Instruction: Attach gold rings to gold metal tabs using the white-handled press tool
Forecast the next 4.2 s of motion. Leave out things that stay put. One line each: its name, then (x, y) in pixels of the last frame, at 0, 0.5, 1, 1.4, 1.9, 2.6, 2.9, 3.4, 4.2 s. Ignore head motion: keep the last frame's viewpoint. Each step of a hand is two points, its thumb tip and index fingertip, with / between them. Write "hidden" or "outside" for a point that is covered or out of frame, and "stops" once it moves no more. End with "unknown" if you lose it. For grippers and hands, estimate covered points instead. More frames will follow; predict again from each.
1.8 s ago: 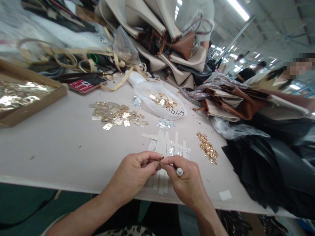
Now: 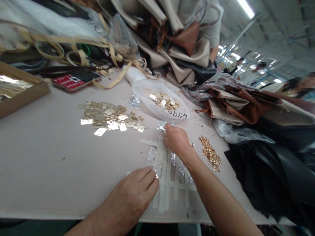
white-handled press tool: (178, 136) (176, 150) (172, 170) (167, 173) (163, 174) (175, 174) (174, 174) (167, 178) (169, 181)
left hand: (152, 186)/(157, 187) (146, 191)/(159, 182) (147, 196)/(157, 187) stops
right hand: (169, 134)/(166, 130) (169, 134)/(166, 128) (162, 172)/(161, 170) (162, 176)/(157, 173) (162, 178)/(156, 173) (197, 150)/(193, 154) (196, 152)/(193, 155) (197, 160)/(189, 167) (177, 169)/(167, 178)

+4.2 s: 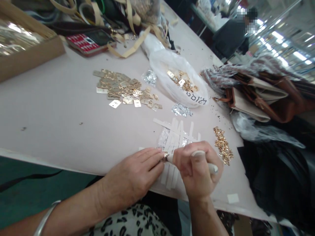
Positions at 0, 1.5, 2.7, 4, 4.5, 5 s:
white-handled press tool: (190, 163) (188, 161) (192, 169) (229, 151) (226, 154) (229, 175)
left hand: (159, 171)/(165, 166) (163, 176)/(170, 169) (157, 174)/(154, 178) unknown
right hand: (200, 153)/(188, 159) (222, 148)/(215, 152) (207, 147)/(195, 154) (222, 149)/(218, 146) (223, 152)/(220, 152) (216, 160)/(214, 161)

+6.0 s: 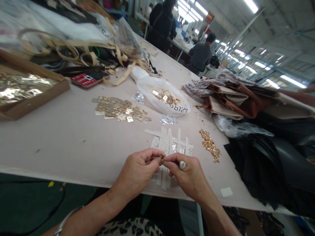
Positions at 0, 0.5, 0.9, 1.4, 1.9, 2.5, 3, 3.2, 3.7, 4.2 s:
white-handled press tool: (182, 165) (180, 165) (177, 163) (171, 125) (164, 121) (175, 155) (169, 158) (169, 159) (168, 159) (187, 166)
gold metal tab: (162, 157) (163, 159) (161, 159) (159, 159) (159, 160) (159, 161) (158, 162) (158, 162) (157, 162) (160, 160)
small silver backing plate: hidden hidden hidden hidden hidden (164, 155) (159, 159) (159, 160) (159, 161) hidden
left hand: (163, 159)/(165, 158) (161, 160)/(166, 159) (161, 159)/(165, 162) (155, 169)/(162, 165) (153, 171)/(162, 166) (156, 172)/(161, 167) stops
right hand: (166, 162)/(162, 163) (166, 161)/(164, 162) (169, 163)/(166, 162) (169, 125)/(166, 123) (167, 123)/(164, 119) (167, 156)/(164, 154) (165, 160)/(161, 157) (164, 161)/(159, 158) (164, 160)/(160, 160) (205, 141)/(199, 141)

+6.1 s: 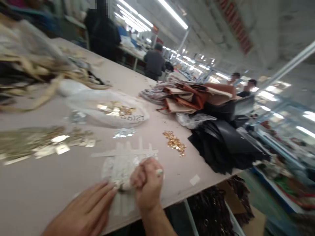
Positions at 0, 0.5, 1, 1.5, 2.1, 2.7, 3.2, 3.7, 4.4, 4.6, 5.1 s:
white-handled press tool: (138, 180) (129, 182) (121, 180) (123, 185) (112, 180) (133, 185) (142, 185) (129, 183) (124, 183) (104, 193) (116, 184)
gold metal tab: (118, 186) (110, 192) (108, 192) (108, 194) (104, 196) (107, 195) (108, 193) (110, 192) (108, 191) (104, 193) (103, 196)
left hand: (106, 209)/(117, 195) (98, 211)/(113, 196) (97, 216)/(112, 200) (96, 215)/(111, 201) (96, 215)/(106, 206) (107, 194)/(119, 188) (109, 214)/(114, 207) (99, 216)/(112, 200) (97, 216)/(112, 203) (95, 219)/(105, 209) (85, 213)/(91, 216)
right hand: (131, 164)/(129, 165) (152, 153)/(146, 161) (138, 157)/(130, 167) (140, 159)/(131, 172) (124, 159)/(114, 175) (138, 163)/(131, 176) (152, 163)/(146, 173) (156, 150)/(149, 162) (145, 159)/(136, 172) (112, 178)/(107, 193) (96, 177)/(100, 174)

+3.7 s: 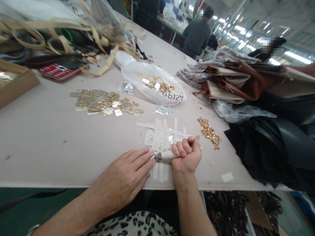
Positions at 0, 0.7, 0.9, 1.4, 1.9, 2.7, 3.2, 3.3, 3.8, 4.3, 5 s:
white-handled press tool: (171, 155) (171, 153) (162, 155) (168, 152) (164, 148) (208, 138) (206, 139) (206, 142) (207, 137) (212, 148) (207, 152)
left hand: (147, 171)/(156, 162) (146, 170)/(155, 164) (145, 171)/(151, 167) (139, 164)/(142, 168) (135, 161)/(144, 158) unknown
right hand: (203, 132)/(191, 142) (194, 138)/(185, 147) (170, 145)/(163, 156) (153, 139)/(154, 138) (158, 153)/(155, 153) (203, 137)/(201, 133) (203, 138)/(200, 137) (200, 139)/(198, 138) (199, 139)/(198, 142) (197, 139)/(201, 142) (188, 145)/(186, 146)

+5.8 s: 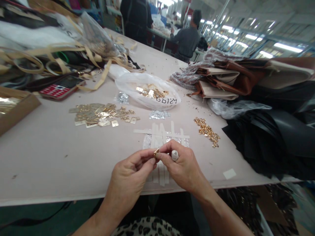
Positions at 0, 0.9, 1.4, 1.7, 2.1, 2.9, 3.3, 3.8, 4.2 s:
white-handled press tool: (175, 155) (172, 118) (175, 115) (171, 114) (175, 148) (166, 151) (163, 151) (163, 148) (186, 145)
gold metal tab: (156, 153) (156, 160) stops
small silver backing plate: hidden hidden hidden hidden (163, 156) (156, 160) stops
left hand: (159, 157)/(158, 153) (149, 169)/(160, 162) (148, 171)/(159, 165) unknown
right hand: (159, 154)/(158, 154) (169, 120)/(167, 120) (164, 116)/(164, 117) (169, 118)/(169, 119) (167, 156)/(166, 158) (161, 160)/(158, 163) (160, 161)/(158, 164) (161, 160)/(156, 163) (171, 135)/(170, 140)

